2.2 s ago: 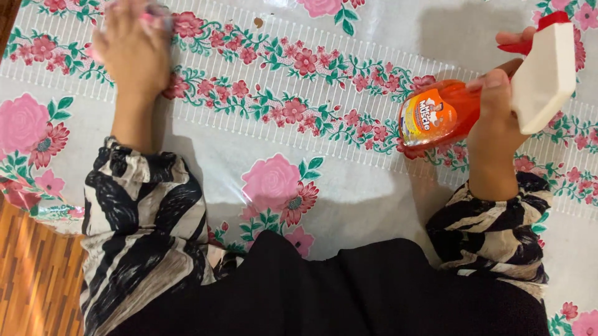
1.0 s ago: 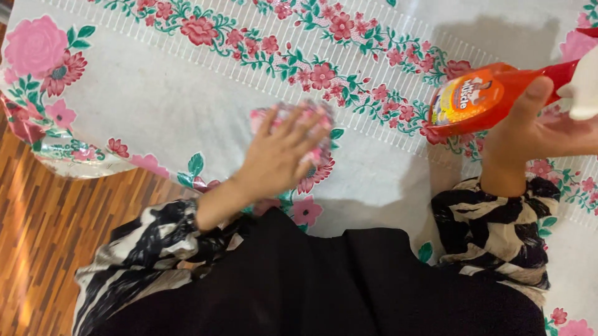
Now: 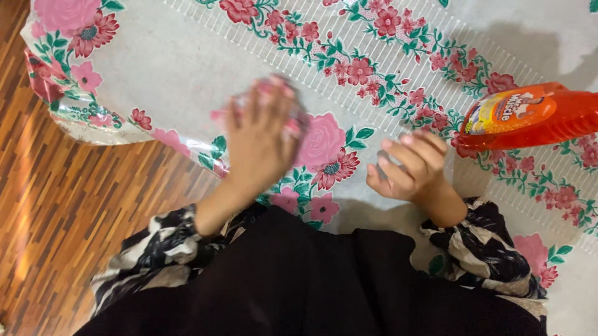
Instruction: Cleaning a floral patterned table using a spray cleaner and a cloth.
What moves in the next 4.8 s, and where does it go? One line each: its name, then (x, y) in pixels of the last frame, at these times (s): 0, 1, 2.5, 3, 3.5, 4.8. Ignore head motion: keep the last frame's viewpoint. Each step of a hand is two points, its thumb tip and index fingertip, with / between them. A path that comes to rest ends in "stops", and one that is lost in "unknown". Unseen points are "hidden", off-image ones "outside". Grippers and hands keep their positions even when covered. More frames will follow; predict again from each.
pink and white cloth: (263, 112) (118, 10) hidden hidden outside outside
left hand: (293, 129)/(287, 89) (165, 19)/outside unknown
right hand: (372, 161)/(384, 160) (348, 175)/(353, 138) (341, 161)/(344, 123) (345, 163)/(349, 125) (342, 171)/(347, 133) (343, 171)/(346, 135)

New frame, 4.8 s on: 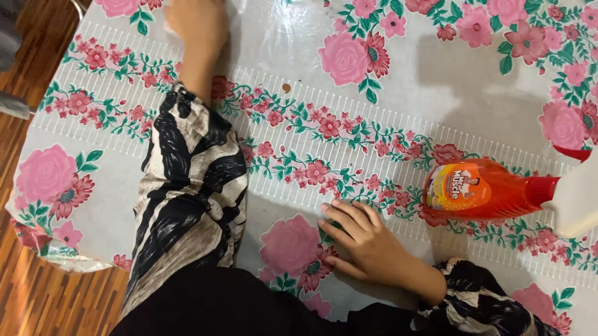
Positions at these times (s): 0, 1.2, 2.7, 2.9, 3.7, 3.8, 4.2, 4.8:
pink and white cloth: (190, 9) (200, 49) (170, 118) (119, 126) (285, 234) (277, 233) (108, 178) (204, 213)
left hand: outside/(214, 4) (213, 48)/(206, 34) (183, 122)/(175, 109) (140, 134)/(129, 119) (302, 259)/(312, 228) (288, 253)/(297, 222) (134, 184)/(119, 160) (229, 232)/(231, 198)
right hand: (327, 261)/(322, 223) (326, 251)/(323, 216) (330, 251)/(321, 216) (329, 250)/(321, 214) (328, 249)/(322, 213) (327, 249)/(322, 214) (330, 246)/(327, 228) (338, 276)/(332, 268)

